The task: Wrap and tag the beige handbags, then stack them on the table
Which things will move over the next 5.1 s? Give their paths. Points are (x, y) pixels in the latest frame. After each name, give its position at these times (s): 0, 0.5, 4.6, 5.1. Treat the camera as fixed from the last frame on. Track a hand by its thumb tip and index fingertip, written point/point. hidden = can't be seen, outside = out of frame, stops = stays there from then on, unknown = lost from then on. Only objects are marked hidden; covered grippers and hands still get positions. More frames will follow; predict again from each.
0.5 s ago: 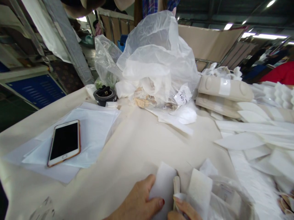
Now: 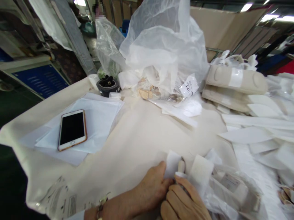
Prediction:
beige handbag: (218, 200) outside outside outside
white foam wrapping strip: (172, 165) hidden outside outside
left hand: (172, 181)/(168, 179) (169, 189)/(177, 187) outside outside/(280, 69)
right hand: (160, 202)/(164, 216) (155, 187)/(159, 165) outside outside

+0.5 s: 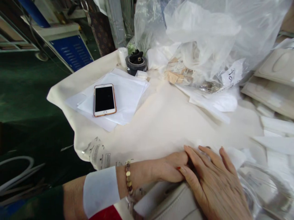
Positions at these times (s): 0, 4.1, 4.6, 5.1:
beige handbag: (186, 205) outside outside outside
left hand: (194, 172)/(200, 173) outside outside outside

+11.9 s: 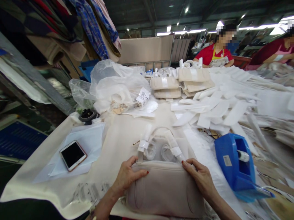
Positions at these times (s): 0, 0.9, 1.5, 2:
left hand: (147, 169)/(142, 164) (148, 160)/(144, 157) (168, 171)/(170, 159) (171, 169)/(169, 161)
right hand: (183, 163)/(185, 170) (180, 161)/(185, 170) (180, 165)/(184, 172) (182, 147)/(181, 146)

